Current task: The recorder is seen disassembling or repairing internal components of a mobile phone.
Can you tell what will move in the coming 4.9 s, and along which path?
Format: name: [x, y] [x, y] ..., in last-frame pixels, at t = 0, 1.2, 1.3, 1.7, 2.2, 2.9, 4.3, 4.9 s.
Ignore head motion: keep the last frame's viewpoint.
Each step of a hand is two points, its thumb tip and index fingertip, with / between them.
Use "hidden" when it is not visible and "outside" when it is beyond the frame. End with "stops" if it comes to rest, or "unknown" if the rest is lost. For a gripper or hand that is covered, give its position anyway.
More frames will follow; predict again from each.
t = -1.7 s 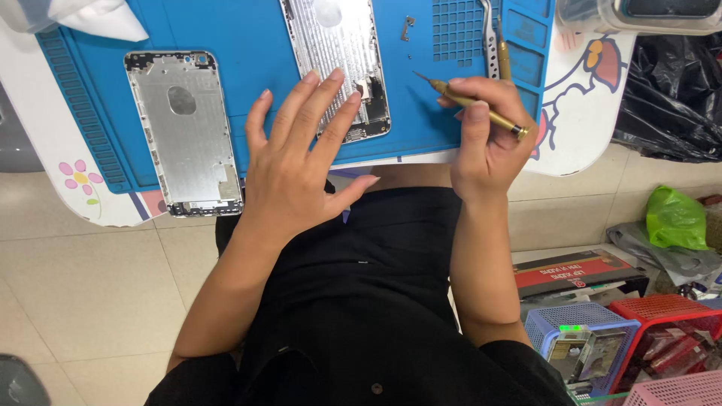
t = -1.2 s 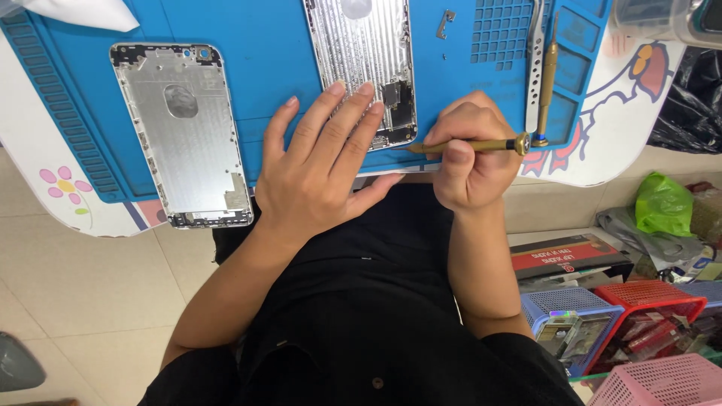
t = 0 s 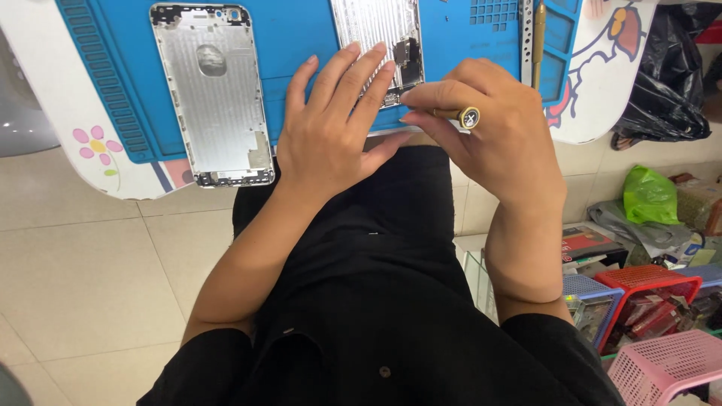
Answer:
gold precision screwdriver: [442, 113] [417, 91] [427, 89] [421, 92] [413, 95] [490, 86] [506, 67] [505, 75]
left hand: [403, 137]/[388, 68] [398, 126]/[382, 58] [397, 127]/[382, 60] [399, 124]/[382, 60] [401, 129]/[383, 64] [402, 132]/[384, 65] [452, 100]/[441, 48] [437, 107]/[434, 49]
right hand: [407, 119]/[416, 96] [416, 99]/[414, 80] [419, 103]/[427, 71] [408, 113]/[418, 95] [418, 100]/[413, 83] [484, 96]/[481, 62] [512, 62]/[530, 53] [519, 65]/[526, 66]

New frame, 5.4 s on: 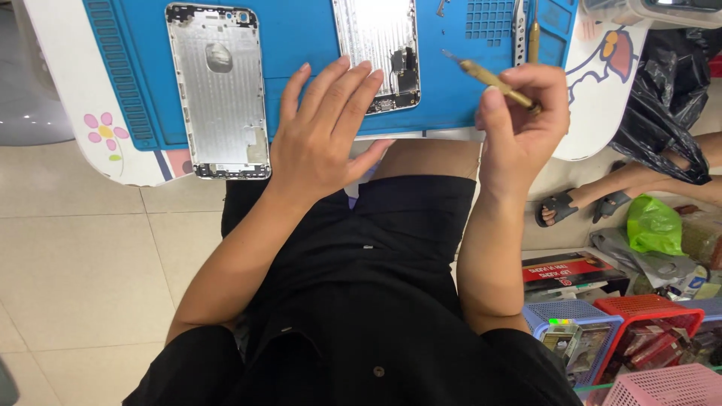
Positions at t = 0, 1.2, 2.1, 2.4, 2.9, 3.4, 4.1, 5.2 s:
gold precision screwdriver: [494, 82] [433, 98] [431, 101] [416, 103] [390, 116] [369, 110] [386, 113] [460, 116]
left hand: [387, 137]/[375, 75] [383, 136]/[376, 69] [383, 139]/[375, 71] [380, 141]/[371, 74] [371, 142]/[363, 75] [372, 138]/[365, 75] [377, 138]/[369, 74] [386, 137]/[372, 76]
right hand: [491, 91]/[514, 80] [433, 103]/[428, 94] [434, 100]/[429, 92] [403, 95]/[413, 96] [376, 123]/[386, 114] [357, 119]/[357, 93] [372, 118]/[379, 99] [456, 98]/[457, 93]

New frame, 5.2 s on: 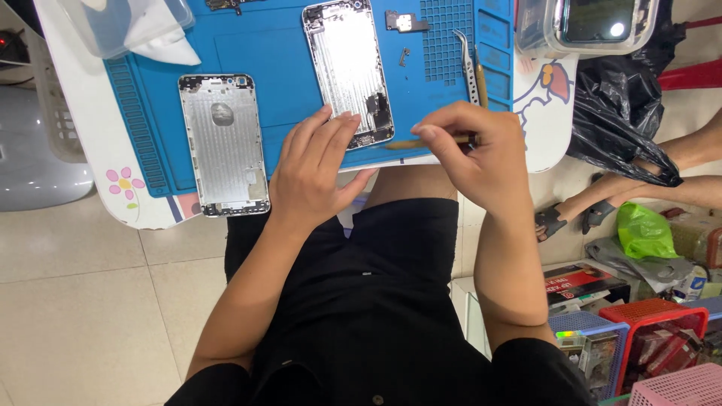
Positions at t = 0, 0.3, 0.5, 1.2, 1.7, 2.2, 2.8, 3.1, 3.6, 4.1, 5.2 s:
gold precision screwdriver: [429, 143] [424, 123] [400, 128] [375, 137] [374, 141] [341, 162] [336, 162] [344, 157] [359, 153] [386, 150] [460, 109]
left hand: [371, 165]/[355, 116] [369, 166]/[353, 118] [367, 169]/[354, 117] [365, 166]/[352, 115] [365, 173]/[353, 121] [364, 176]/[347, 134] [363, 174]/[347, 136] [364, 173]/[347, 135] [363, 171]/[349, 120] [365, 172]/[351, 118] [379, 168]/[359, 115]
right hand: [424, 129]/[425, 125] [423, 117]/[423, 125] [401, 121]/[396, 126] [357, 136]/[362, 133] [363, 147]/[369, 137] [342, 164]/[325, 152] [340, 168]/[316, 142] [350, 162]/[324, 137] [367, 160]/[345, 142] [380, 157]/[365, 130] [456, 108]/[471, 86]

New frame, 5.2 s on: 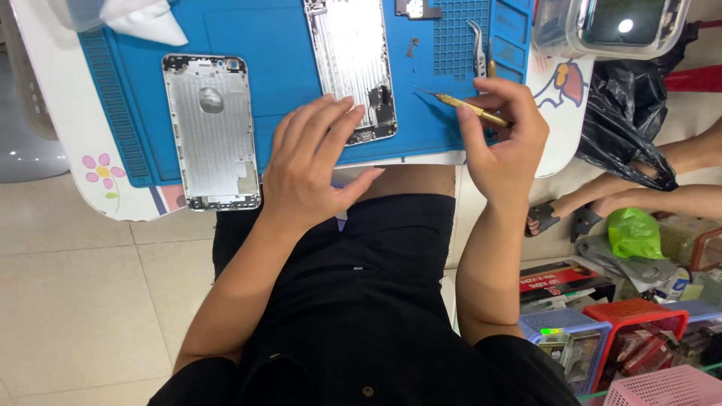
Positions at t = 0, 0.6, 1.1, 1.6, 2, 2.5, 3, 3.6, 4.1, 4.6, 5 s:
gold precision screwdriver: [467, 108] [466, 114] [470, 113] [474, 114] [475, 112] [476, 114] [474, 116] [474, 117] [474, 117] [467, 118] [454, 139]
left hand: [377, 168]/[359, 111] [426, 154]/[411, 90] [430, 158]/[417, 99] [423, 166]/[416, 99] [423, 161]/[408, 113] [424, 159]/[409, 106] [431, 159]/[419, 104] [427, 154]/[412, 99] [431, 156]/[421, 96] [409, 158]/[403, 92] [371, 167]/[356, 106]
right hand: [464, 107]/[481, 84] [458, 111]/[476, 91] [464, 111]/[485, 90] [469, 110]/[491, 95] [471, 108]/[491, 95] [471, 110]/[490, 97] [471, 112]/[489, 101] [470, 113]/[488, 102] [469, 112]/[488, 102] [475, 114]/[479, 113] [442, 134]/[456, 129]

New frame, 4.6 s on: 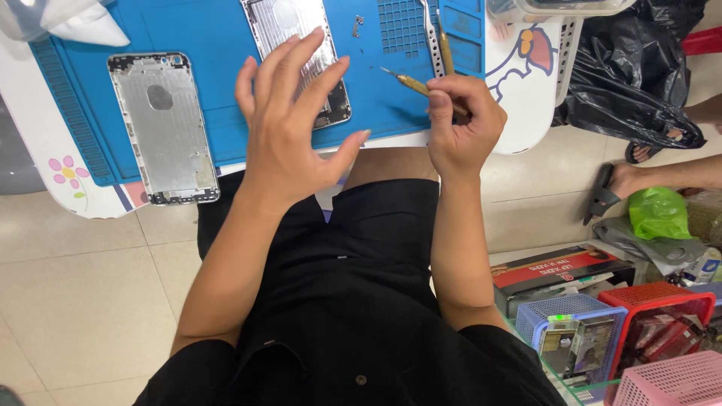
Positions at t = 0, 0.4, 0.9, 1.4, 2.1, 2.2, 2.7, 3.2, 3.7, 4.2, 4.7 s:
gold precision screwdriver: [426, 91] [411, 114] [370, 108] [366, 112] [386, 99] [396, 96] [426, 82] [420, 83] [422, 86] [426, 88] [428, 89]
left hand: [364, 138]/[345, 67] [332, 150]/[303, 87] [331, 146]/[303, 93] [333, 143]/[308, 85] [334, 140]/[307, 87] [333, 137]/[304, 86] [337, 138]/[307, 84] [380, 142]/[363, 74] [379, 142]/[369, 77] [376, 142]/[370, 72] [375, 141]/[361, 73]
right hand: [434, 86]/[438, 85] [398, 110]/[411, 103] [360, 108]/[365, 101] [349, 111]/[360, 107] [379, 94]/[384, 88] [392, 91]/[395, 82] [427, 77]/[427, 71] [413, 75]/[417, 73] [413, 79]/[418, 76] [426, 80]/[422, 77] [428, 80]/[423, 79]

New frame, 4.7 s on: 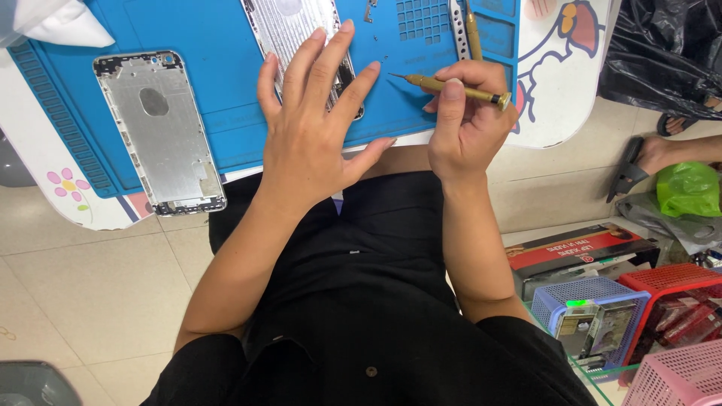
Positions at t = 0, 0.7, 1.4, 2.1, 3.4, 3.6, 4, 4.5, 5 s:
gold precision screwdriver: [451, 88] [457, 94] [460, 124] [323, 123] [314, 114] [311, 109] [312, 110] [334, 144] [336, 140]
left hand: [390, 144]/[375, 71] [390, 149]/[376, 62] [357, 220]/[352, 213] [349, 181]/[351, 162] [352, 174]/[352, 146] [352, 174]/[353, 147] [348, 170]/[344, 147] [349, 167]/[347, 141] [350, 168]/[348, 141]
right hand: [452, 78]/[445, 76] [464, 88]/[459, 76] [482, 108]/[453, 119] [316, 132]/[314, 121] [310, 128]/[321, 110] [310, 137]/[319, 111] [315, 129]/[335, 108] [344, 144]/[318, 123] [340, 141]/[319, 125]

